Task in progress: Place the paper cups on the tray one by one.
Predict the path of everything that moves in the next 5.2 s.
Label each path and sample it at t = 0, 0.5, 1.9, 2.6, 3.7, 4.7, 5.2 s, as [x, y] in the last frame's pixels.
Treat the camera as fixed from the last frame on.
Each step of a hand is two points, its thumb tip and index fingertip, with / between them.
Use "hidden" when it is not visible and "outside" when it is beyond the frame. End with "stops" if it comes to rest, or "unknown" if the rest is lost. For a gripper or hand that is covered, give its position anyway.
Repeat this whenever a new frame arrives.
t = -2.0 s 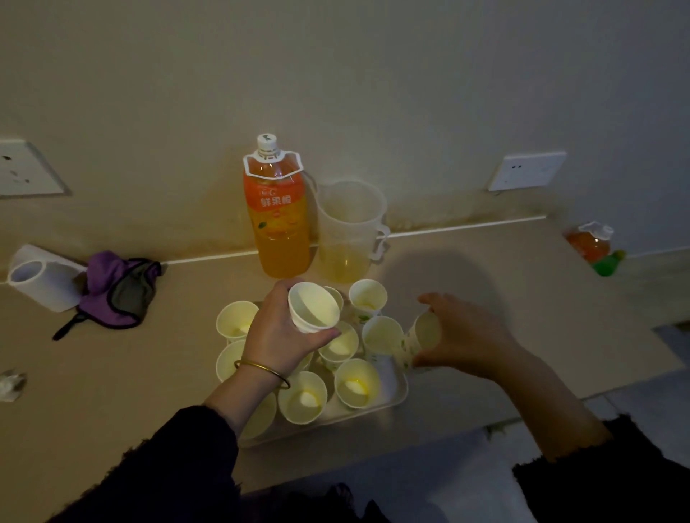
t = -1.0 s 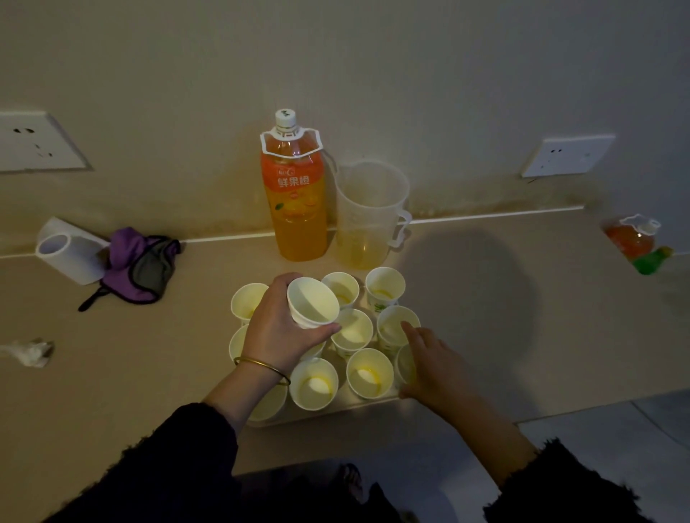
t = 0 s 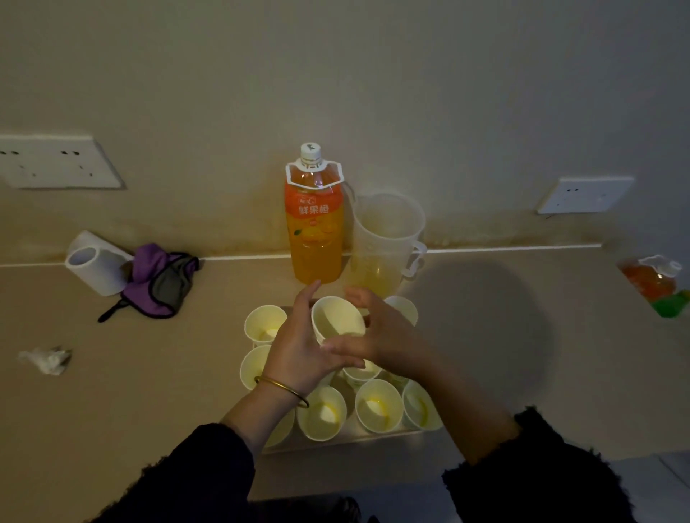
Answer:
white paper cup: [423, 405] [423, 405] [423, 405] [423, 405] [423, 405] [423, 405] [414, 392]
stack of paper cups: [337, 322] [284, 256] [255, 251] stops
left hand: [365, 367]/[322, 279] [276, 301]/[231, 255] [183, 311]/[208, 311] [205, 307]/[235, 311] [234, 334]/[254, 357] [264, 301]/[260, 311] [389, 435]/[388, 359]
right hand: [318, 345]/[341, 286] [269, 264]/[292, 215] [233, 247]/[276, 225] [381, 192]/[365, 226] [422, 324]/[417, 354] [418, 319]/[424, 327] [405, 388]/[426, 342]

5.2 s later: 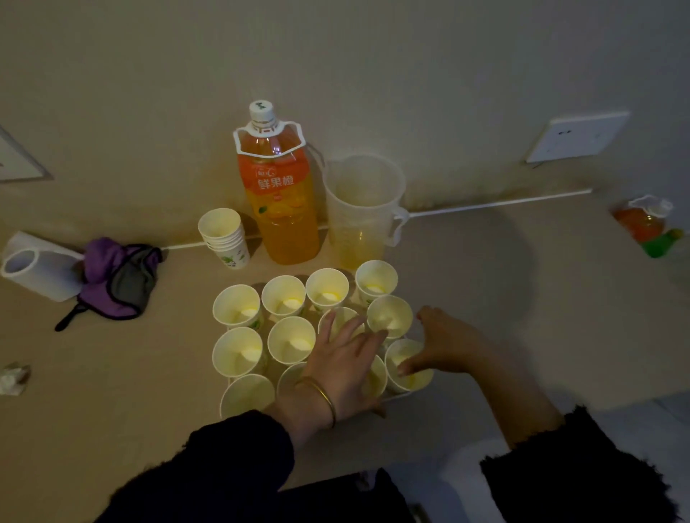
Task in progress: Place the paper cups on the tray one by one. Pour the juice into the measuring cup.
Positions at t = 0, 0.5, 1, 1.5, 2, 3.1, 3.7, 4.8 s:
left hand: [382, 420]/[376, 340] [382, 394]/[388, 326] [369, 400]/[393, 329] [266, 289]/[257, 281] [212, 306]/[203, 297] [218, 246]/[207, 235] [235, 250]/[222, 238] [283, 160]/[255, 139]
right hand: [395, 368]/[415, 315] [390, 385]/[405, 333] [393, 398]/[403, 331] [375, 287]/[392, 260] [364, 292]/[367, 256] [406, 209]/[405, 211] [409, 216]/[403, 203] [252, 104]/[269, 103]

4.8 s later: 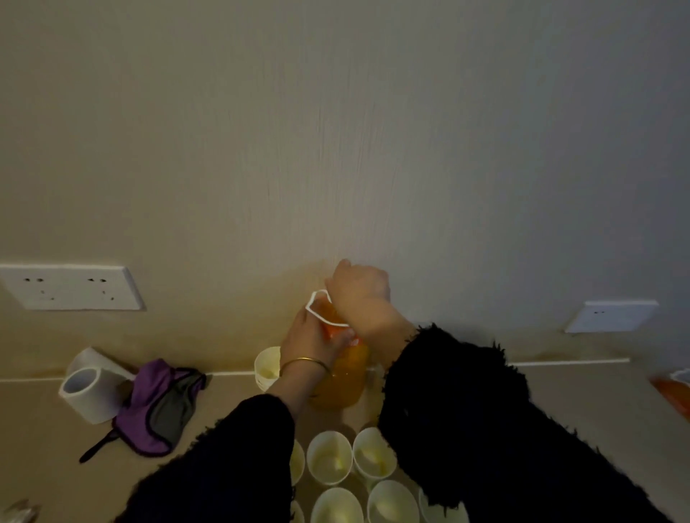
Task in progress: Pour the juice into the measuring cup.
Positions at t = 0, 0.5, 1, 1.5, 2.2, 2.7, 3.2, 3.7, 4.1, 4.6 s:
large orange juice bottle: [341, 352] [345, 345] [342, 346] [338, 343] [337, 352] [339, 357] [333, 351] [332, 354] [333, 353] [331, 341]
white bottle cap: hidden hidden hidden [341, 276] [330, 282] [287, 299] [272, 353] [259, 397] [250, 426] hidden
left hand: [359, 329]/[331, 302] [363, 326]/[334, 296] [358, 324]/[329, 292] [363, 322]/[334, 293] [331, 287]/[308, 250] [301, 299]/[274, 272] [258, 409]/[238, 389] [257, 416]/[247, 406] [245, 375]/[218, 372] [322, 361]/[304, 337]
right hand: [335, 276]/[347, 273] [335, 285]/[328, 267] [323, 284]/[321, 275] [341, 279]/[334, 267] [332, 274]/[318, 286] [320, 327]/[336, 306] [327, 322]/[336, 314] [326, 320]/[333, 321] [312, 300]/[320, 312] [339, 257]/[335, 265]

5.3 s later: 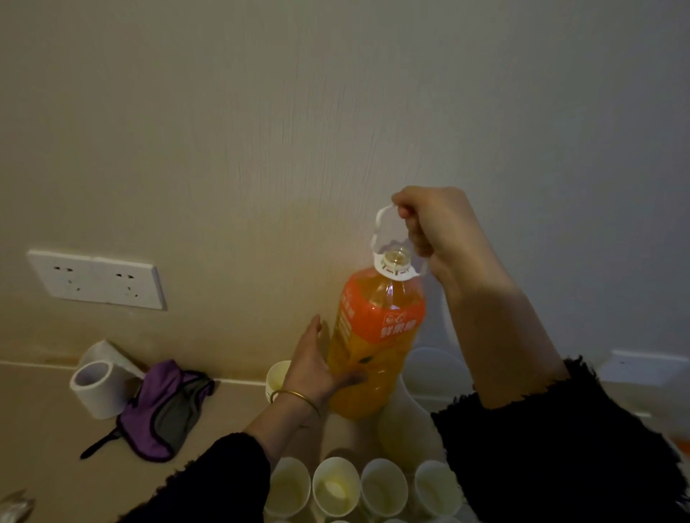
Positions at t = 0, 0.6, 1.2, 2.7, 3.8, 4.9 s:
large orange juice bottle: [374, 336] [384, 342] [379, 360] [358, 404] stops
left hand: [373, 375]/[319, 312] [390, 372]/[351, 306] [381, 393]/[354, 328] [345, 424]/[339, 347] stops
right hand: [395, 204]/[404, 214] [418, 182]/[416, 215] [386, 366]/[411, 325] [382, 384]/[441, 338] [386, 380]/[445, 337] [390, 379]/[447, 340]

